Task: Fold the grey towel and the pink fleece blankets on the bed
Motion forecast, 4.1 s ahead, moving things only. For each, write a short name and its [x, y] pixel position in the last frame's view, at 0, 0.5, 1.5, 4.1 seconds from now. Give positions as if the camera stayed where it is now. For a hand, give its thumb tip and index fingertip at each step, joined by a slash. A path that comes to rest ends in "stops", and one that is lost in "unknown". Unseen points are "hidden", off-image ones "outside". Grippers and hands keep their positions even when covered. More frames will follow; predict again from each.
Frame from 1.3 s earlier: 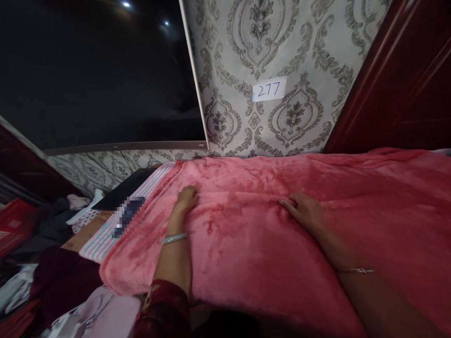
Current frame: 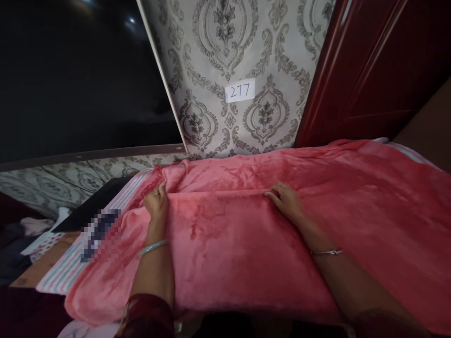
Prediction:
pink fleece blanket: [264, 233] [262, 229] [269, 250] [272, 263]
left hand: [161, 185]/[166, 192] [157, 184]/[161, 188] [159, 229]/[164, 228] [67, 216]/[66, 215]
right hand: [265, 189]/[270, 197] [264, 190]/[266, 195] [312, 209]/[306, 210] [306, 189]/[295, 184]

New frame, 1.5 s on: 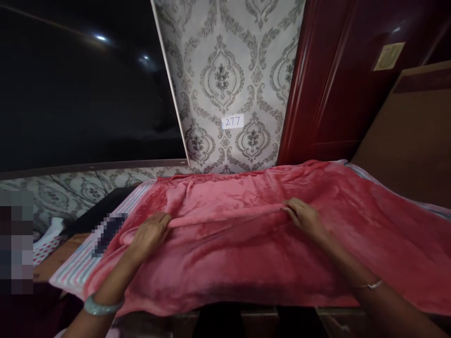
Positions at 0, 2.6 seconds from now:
left hand: [168, 225]/[170, 226] [107, 207]/[102, 208]
right hand: [283, 207]/[281, 210] [280, 194]/[273, 191]

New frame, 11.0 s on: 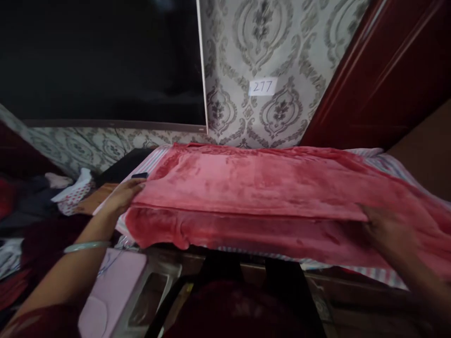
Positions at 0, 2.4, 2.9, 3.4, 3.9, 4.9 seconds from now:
pink fleece blanket: hidden [257, 189] [258, 191] [260, 195] [261, 194] [266, 201]

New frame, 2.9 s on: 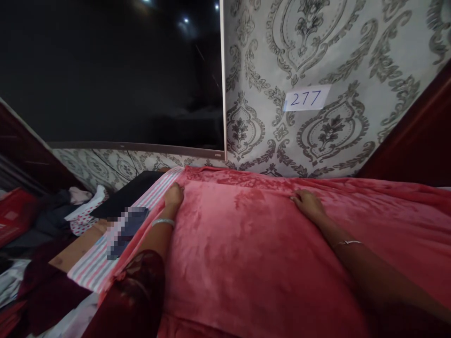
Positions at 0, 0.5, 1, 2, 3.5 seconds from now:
pink fleece blanket: [303, 249] [312, 264] [324, 280] [335, 296] [271, 248]
left hand: [186, 188]/[181, 187] [177, 202]/[173, 201] [149, 250]/[145, 248] unknown
right hand: [292, 196]/[291, 199] [291, 218]/[287, 204] outside/[310, 301] outside/[312, 312] outside

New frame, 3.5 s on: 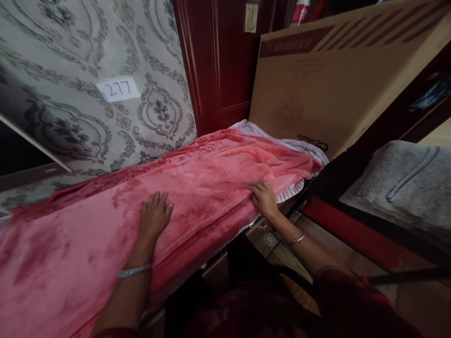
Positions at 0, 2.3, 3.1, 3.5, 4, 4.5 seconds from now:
pink fleece blanket: [151, 221] [154, 211] [158, 208] stops
left hand: [170, 204]/[166, 193] [126, 213]/[125, 214] [126, 209]/[126, 203] [135, 210]/[137, 200] stops
right hand: [252, 194]/[243, 188] [245, 167]/[239, 160] [267, 74]/[270, 57] unknown

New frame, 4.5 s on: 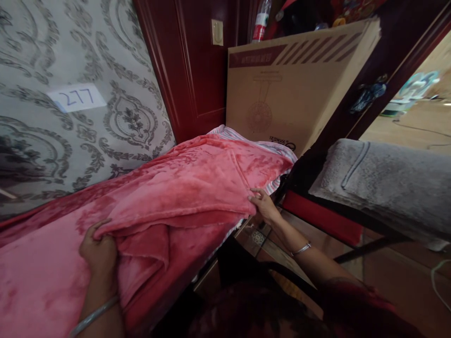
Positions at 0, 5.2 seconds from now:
right hand: [247, 197]/[252, 191] [262, 163]/[266, 162]

